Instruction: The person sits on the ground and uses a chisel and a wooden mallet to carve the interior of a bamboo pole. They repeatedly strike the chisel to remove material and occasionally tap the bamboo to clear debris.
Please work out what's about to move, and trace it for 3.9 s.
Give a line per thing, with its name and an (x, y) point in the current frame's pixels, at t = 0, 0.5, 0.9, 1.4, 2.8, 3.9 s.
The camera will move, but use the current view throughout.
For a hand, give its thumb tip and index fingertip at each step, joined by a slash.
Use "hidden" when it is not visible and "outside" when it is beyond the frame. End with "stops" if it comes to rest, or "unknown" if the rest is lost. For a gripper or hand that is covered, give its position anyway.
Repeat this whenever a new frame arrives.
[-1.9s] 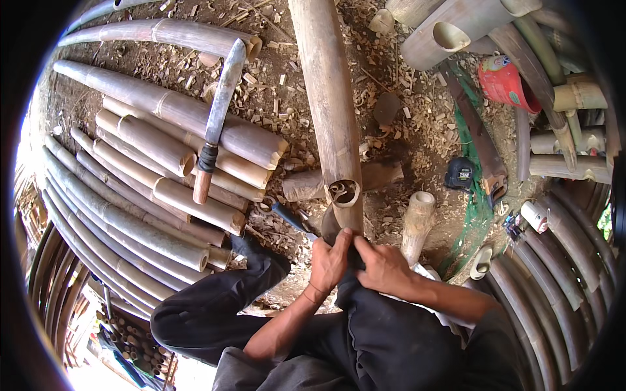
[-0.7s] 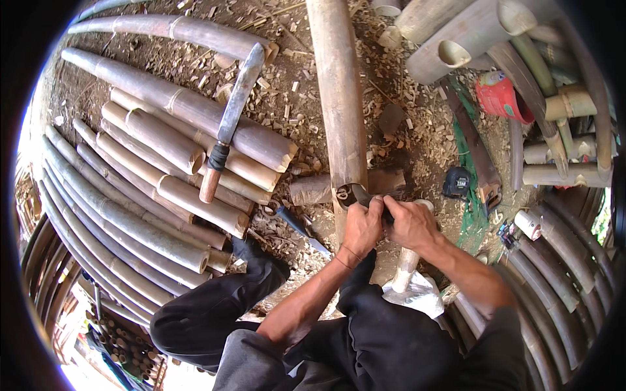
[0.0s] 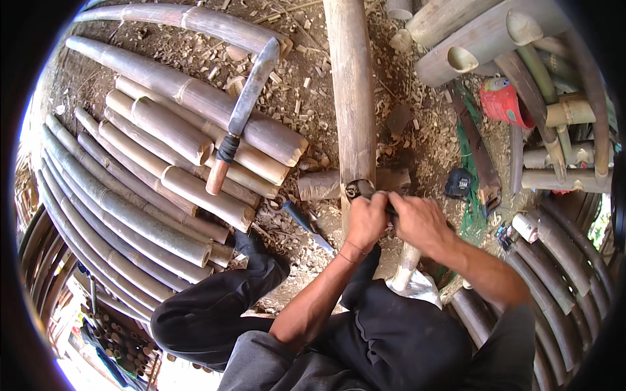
dark-handled carving knife: (387, 204) (404, 190) (346, 239) (322, 207) (323, 234) (349, 241)
left hand: (380, 194)/(388, 206) (369, 207)/(389, 212) (339, 274)/(332, 250) (298, 217)/(294, 204) (296, 241)/(297, 232) (339, 270)/(337, 249)
right hand: (397, 213)/(391, 197) (380, 200)/(383, 193) (344, 225)/(339, 233) (346, 189)/(329, 194) (341, 218)/(327, 222) (353, 225)/(345, 239)

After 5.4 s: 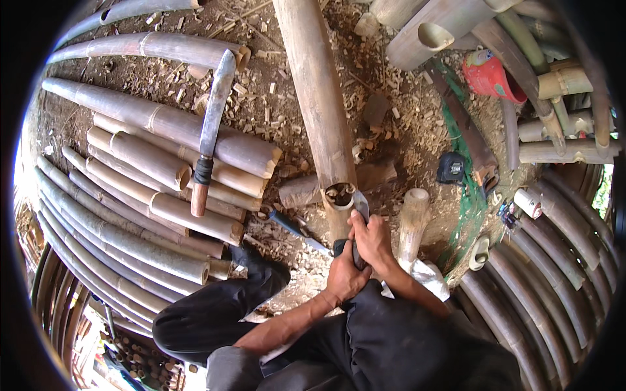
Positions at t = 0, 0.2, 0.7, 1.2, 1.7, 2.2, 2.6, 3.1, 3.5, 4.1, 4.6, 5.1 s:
dark-handled carving knife: (359, 235) (348, 238) (337, 195) (356, 236) (404, 199) (345, 230) (354, 231) (368, 230) (395, 215) (341, 231) (368, 217) (368, 158)
left hand: (369, 264)/(352, 240) (350, 270)/(339, 239) (309, 187)/(302, 187) (354, 280)/(329, 261) (369, 206)/(382, 208) (346, 221)/(342, 240) (355, 216)/(357, 230) (360, 217)/(375, 214) (364, 207)/(383, 202) (341, 217)/(338, 232) (365, 202)/(367, 221) (331, 186)/(347, 198)
right hand: (349, 213)/(349, 226) (340, 226)/(347, 244) (351, 189)/(338, 184) (356, 232)/(345, 226) (391, 221)/(391, 210) (345, 253)/(351, 232) (358, 252)/(358, 222) (377, 243)/(374, 223) (384, 232)/(383, 210) (335, 249)/(341, 230) (370, 235)/(371, 209) (355, 194)/(357, 190)

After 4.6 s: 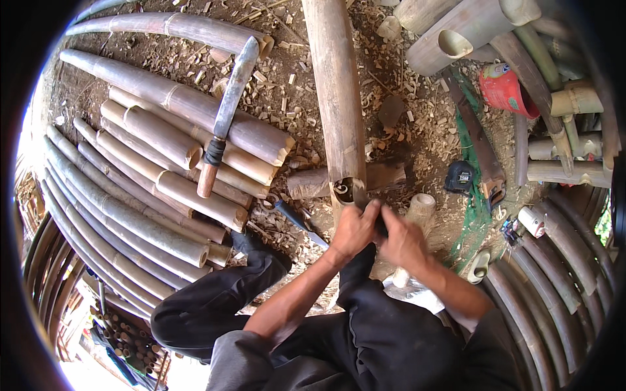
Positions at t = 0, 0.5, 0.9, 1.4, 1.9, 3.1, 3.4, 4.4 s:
dark-handled carving knife: (375, 217) (377, 157) (382, 215) (313, 217) (362, 174) (320, 230) (325, 238) (382, 238)
left hand: (373, 201)/(373, 221) (342, 181)/(357, 194) (384, 274)/(374, 237) (297, 241)/(289, 226) (344, 173)/(339, 180) (293, 241)/(296, 230) (302, 253)/(303, 241) (367, 264)/(355, 244)
right hand: (375, 235)/(379, 210) (365, 191)/(367, 188) (371, 217)/(378, 222) (316, 204)/(304, 217) (368, 187)/(354, 183) (337, 217)/(322, 221) (341, 227)/(330, 233) (381, 212)/(376, 229)

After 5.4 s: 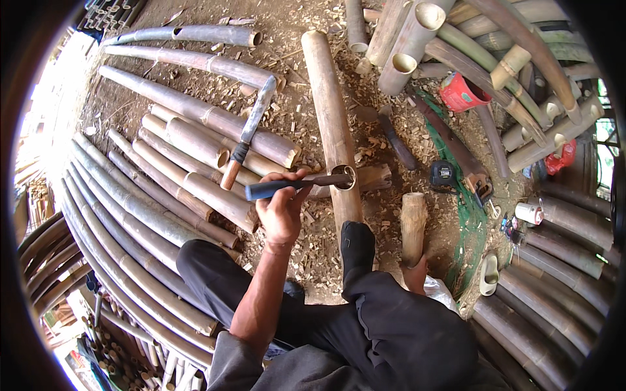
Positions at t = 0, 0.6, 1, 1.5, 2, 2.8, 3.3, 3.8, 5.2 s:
blue-handled chisel: (296, 185) (301, 182) (286, 187) hidden hidden (310, 207) (303, 195) (340, 180) hidden
wooden log mallet: (413, 229) (444, 154) (226, 167) (315, 169) (273, 144) (425, 142) (308, 137) (349, 163) (354, 145)
left hand: (287, 188)/(282, 176) (288, 171)/(290, 171) (297, 170)/(296, 166) (318, 170)/(309, 156) (339, 164)/(334, 147) (320, 210)/(316, 206) (324, 192)/(324, 185) (353, 181)/(352, 160) (363, 161)/(367, 154)
right hand: (399, 264)/(423, 252) (439, 238)/(456, 175) (351, 196)/(313, 114) (354, 180)/(293, 139) (367, 202)/(333, 122) (426, 204)/(450, 142) (388, 214)/(407, 140) (398, 208)/(383, 144) (394, 213)/(411, 143)

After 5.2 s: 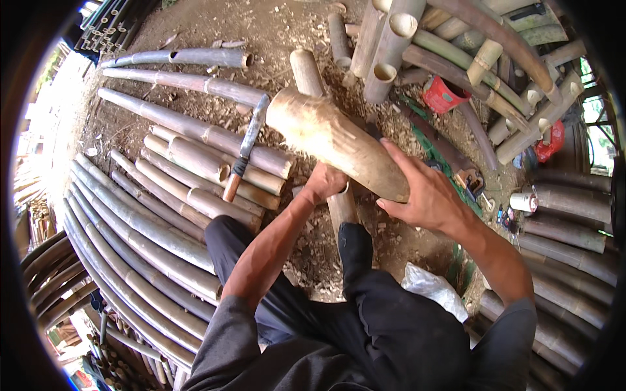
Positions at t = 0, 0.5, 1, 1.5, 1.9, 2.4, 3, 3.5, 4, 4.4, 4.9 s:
blue-handled chisel: hidden (342, 207) (365, 153) (365, 158) (358, 159) (333, 162) (350, 165) (363, 168) (359, 157) stops
wooden log mallet: (340, 145) (402, 146) (441, 195) (444, 181) (405, 150) (402, 125) (355, 152) (427, 137) (439, 179) (433, 185) (432, 181)
left hand: (355, 165)/(358, 158) (344, 190)/(344, 197) (369, 160)/(369, 142) (371, 165)/(372, 147) (363, 164)/(366, 146) (345, 168)/(341, 152) (317, 180)/(327, 160) (370, 180)/(371, 162) (368, 167)/(364, 146) (371, 170)/(368, 149) (368, 166)/(363, 149)
right hand: (385, 206)/(394, 141) (408, 215)/(428, 156) (438, 231)/(455, 199) (443, 215)/(456, 184) (416, 198)/(437, 153) (411, 195)/(428, 136) (374, 205)/(380, 148) (434, 174)/(435, 135) (442, 209)/(448, 177) (437, 212)/(440, 184) (435, 211)/(440, 180)

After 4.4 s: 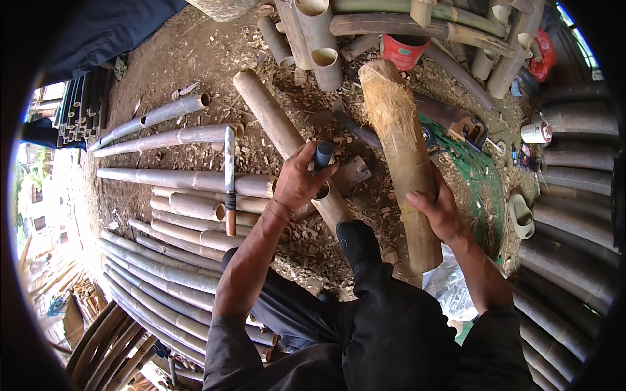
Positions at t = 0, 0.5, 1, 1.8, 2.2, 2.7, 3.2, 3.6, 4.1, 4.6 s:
blue-handled chisel: (322, 161) (322, 159) (322, 165) hidden hidden (295, 176) (291, 176) (287, 176) (301, 187) (291, 180)
wooden log mallet: (404, 164) (398, 161) (347, 150) (240, 179) (287, 175) (303, 77) (273, 169) (339, 104) (279, 153) (337, 124)
left hand: (336, 169)/(325, 148) (333, 165)/(322, 150) (331, 171)/(324, 154) (292, 201)/(289, 186) (300, 179)/(299, 165) (308, 173)/(304, 168) (301, 183)/(296, 168) (298, 163)/(301, 170) (311, 179)/(311, 169) (302, 173)/(304, 179)
right hand: (411, 196)/(416, 157) (406, 198)/(413, 154) (377, 206)/(386, 138) (327, 228)/(306, 149) (332, 214)/(307, 150) (351, 190)/(366, 91) (326, 208)/(303, 148) (358, 161)/(373, 88) (335, 195)/(319, 132) (369, 188)/(381, 118)

